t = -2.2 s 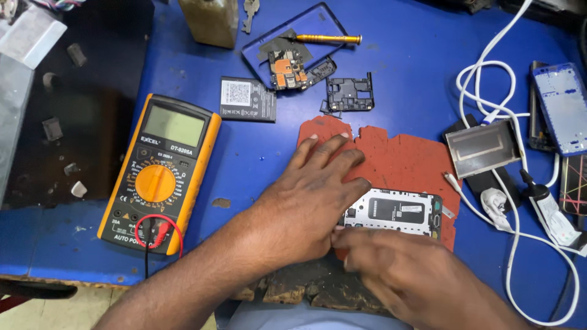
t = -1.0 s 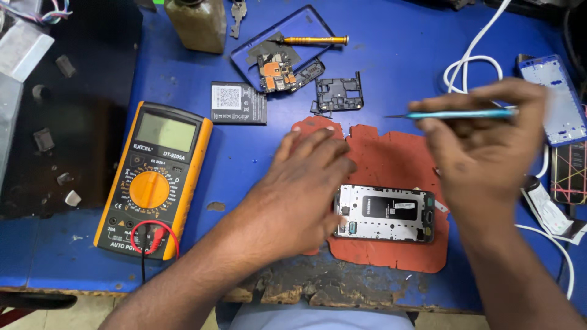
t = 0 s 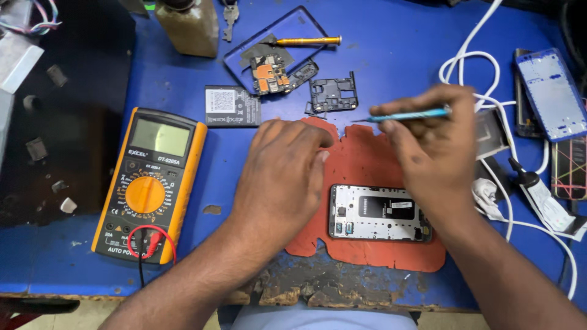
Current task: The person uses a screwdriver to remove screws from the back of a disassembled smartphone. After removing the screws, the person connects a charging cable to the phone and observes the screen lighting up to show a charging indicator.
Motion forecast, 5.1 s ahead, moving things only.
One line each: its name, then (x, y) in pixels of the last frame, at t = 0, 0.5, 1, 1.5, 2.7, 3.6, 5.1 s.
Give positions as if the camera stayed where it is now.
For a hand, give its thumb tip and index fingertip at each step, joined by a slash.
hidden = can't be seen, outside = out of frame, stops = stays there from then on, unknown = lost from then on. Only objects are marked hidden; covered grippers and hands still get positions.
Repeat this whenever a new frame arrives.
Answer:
teal precision screwdriver: (404, 116) (396, 116) (415, 158) (413, 173) (377, 186) (377, 191) (411, 151)
left hand: (320, 156)/(326, 144) (320, 153)/(322, 142) (344, 168)/(336, 159) (346, 177)/(343, 164) (332, 242)/(333, 173) (330, 245)/(330, 172) (340, 173)/(336, 151)
right hand: (388, 120)/(418, 97) (384, 120)/(414, 102) (397, 163)/(441, 141) (397, 177)/(436, 155) (367, 194)/(375, 171) (361, 197)/(375, 178) (393, 156)/(436, 133)

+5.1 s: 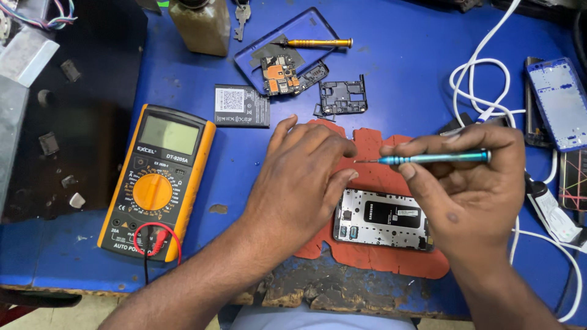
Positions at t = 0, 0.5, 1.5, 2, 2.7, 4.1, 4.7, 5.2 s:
teal precision screwdriver: (426, 159) (423, 179) (482, 221) (461, 206) (446, 204) (450, 206) (401, 114) (433, 143)
opened Samsung smartphone with silver midframe: (382, 220) (382, 220) (382, 217) (382, 217) (374, 221) (374, 221) (369, 225) (369, 225)
left hand: (351, 177)/(348, 155) (354, 181)/(351, 170) (351, 248)/(368, 186) (354, 250)/(366, 187) (341, 253)/(350, 192) (345, 253)/(352, 194) (348, 178)/(344, 169) (361, 173)/(354, 152)
right hand: (407, 163)/(453, 141) (406, 182)/(452, 165) (464, 224)/(506, 211) (449, 221)/(467, 204) (434, 216)/(446, 202) (430, 213)/(449, 196) (389, 124)/(414, 96) (416, 147)/(453, 123)

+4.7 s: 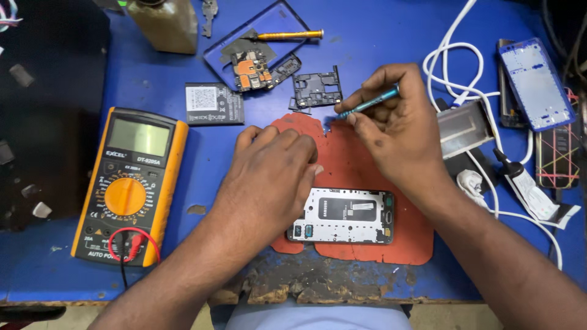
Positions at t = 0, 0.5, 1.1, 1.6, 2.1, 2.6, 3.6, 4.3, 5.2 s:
teal precision screwdriver: (366, 104) (393, 131) (420, 184) (399, 199) (436, 226) (422, 248) (413, 246) (405, 247) (366, 116)
opened Samsung smartphone with silver midframe: (340, 216) (340, 216) (340, 216) (340, 216) (349, 213) (352, 213) (352, 213) (353, 217) (348, 217)
left hand: (314, 172)/(310, 163) (325, 166)/(317, 145) (341, 189)/(336, 180) (341, 192)/(336, 182) (338, 251)/(350, 175) (337, 251)/(346, 184) (334, 248)/(344, 190) (335, 254)/(341, 194) (302, 139)/(306, 133)
right hand: (356, 114)/(375, 85) (379, 137)/(410, 110) (401, 192)/(447, 170) (385, 206)/(423, 190) (423, 234)/(453, 217) (416, 263)/(436, 247) (404, 255)/(412, 251) (408, 263)/(415, 246) (359, 126)/(371, 98)

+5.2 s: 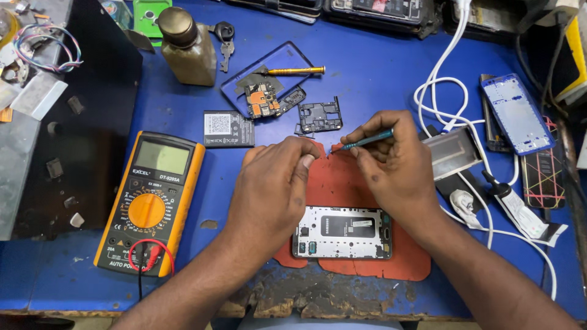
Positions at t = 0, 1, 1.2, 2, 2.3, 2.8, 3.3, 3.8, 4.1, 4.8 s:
teal precision screwdriver: (365, 141) (414, 203) (421, 209) (435, 247) (436, 245) (427, 231) (426, 230) (423, 228) (418, 229) (444, 159)
opened Samsung smartphone with silver midframe: (342, 233) (342, 233) (342, 233) (364, 226) (365, 226) (364, 226) (363, 228) (363, 228) (364, 229) (367, 221)
left hand: (309, 160)/(313, 155) (351, 202)/(345, 196) (361, 216)/(355, 202) (359, 264)/(362, 201) (360, 264)/(363, 202) (360, 266)/(363, 202) (359, 267)/(364, 204) (360, 268)/(363, 203) (359, 265)/(363, 202) (363, 259)/(361, 194)
right hand: (359, 150)/(368, 127) (397, 206)/(437, 190) (403, 218)/(442, 195) (424, 251)/(452, 240) (426, 250)/(451, 242) (419, 235)/(444, 223) (409, 237)/(421, 225) (410, 239)/(421, 225) (414, 239)/(421, 222) (423, 163)/(456, 143)

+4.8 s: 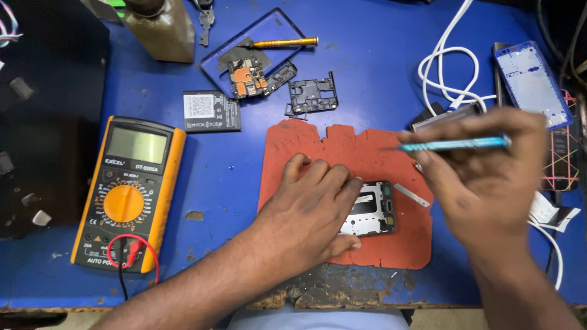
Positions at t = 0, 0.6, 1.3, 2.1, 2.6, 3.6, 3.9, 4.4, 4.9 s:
teal precision screwdriver: (448, 145) (390, 128) (413, 189) (394, 233) (393, 231) (376, 224) (371, 227) (395, 146) (375, 129)
opened Samsung smartphone with silver midframe: (360, 211) (344, 214) stops
left hand: (354, 252)/(354, 182) (308, 164)/(310, 149) (337, 193)/(325, 190) (296, 143)/(300, 145) (293, 145)/(301, 146) (290, 146)/(294, 147) (290, 145)/(296, 143) stops
right hand: (424, 148)/(463, 126) (371, 136)/(402, 111) (394, 193)/(443, 176) (385, 239)/(406, 227) (380, 234)/(407, 224) (366, 240)/(372, 226) (375, 243)/(380, 230) (378, 153)/(403, 126) (363, 139)/(388, 111)

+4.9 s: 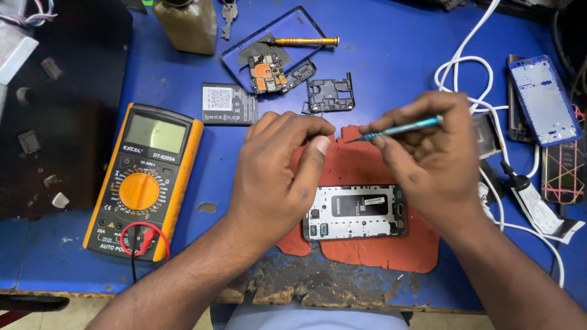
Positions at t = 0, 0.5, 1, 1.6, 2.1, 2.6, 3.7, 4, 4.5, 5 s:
teal precision screwdriver: (396, 129) (376, 129) (418, 159) (444, 194) (442, 194) (422, 196) (339, 205) (349, 193) (364, 175) (377, 157)
left hand: (322, 140)/(327, 134) (321, 148)/(330, 135) (349, 175)/(345, 156) (367, 195)/(358, 184) (367, 195)/(356, 189) (366, 184)/(353, 159) (298, 129)/(309, 132) (284, 125)/(298, 126) (277, 123)/(296, 124) (295, 136)/(311, 133)
right hand: (383, 138)/(410, 112) (366, 138)/(382, 116) (398, 167)/(439, 145) (424, 201)/(478, 186) (422, 201)/(474, 188) (400, 209)/(445, 184) (332, 220)/(335, 197) (337, 231)/(331, 212) (336, 231)/(323, 213) (391, 171)/(390, 160)

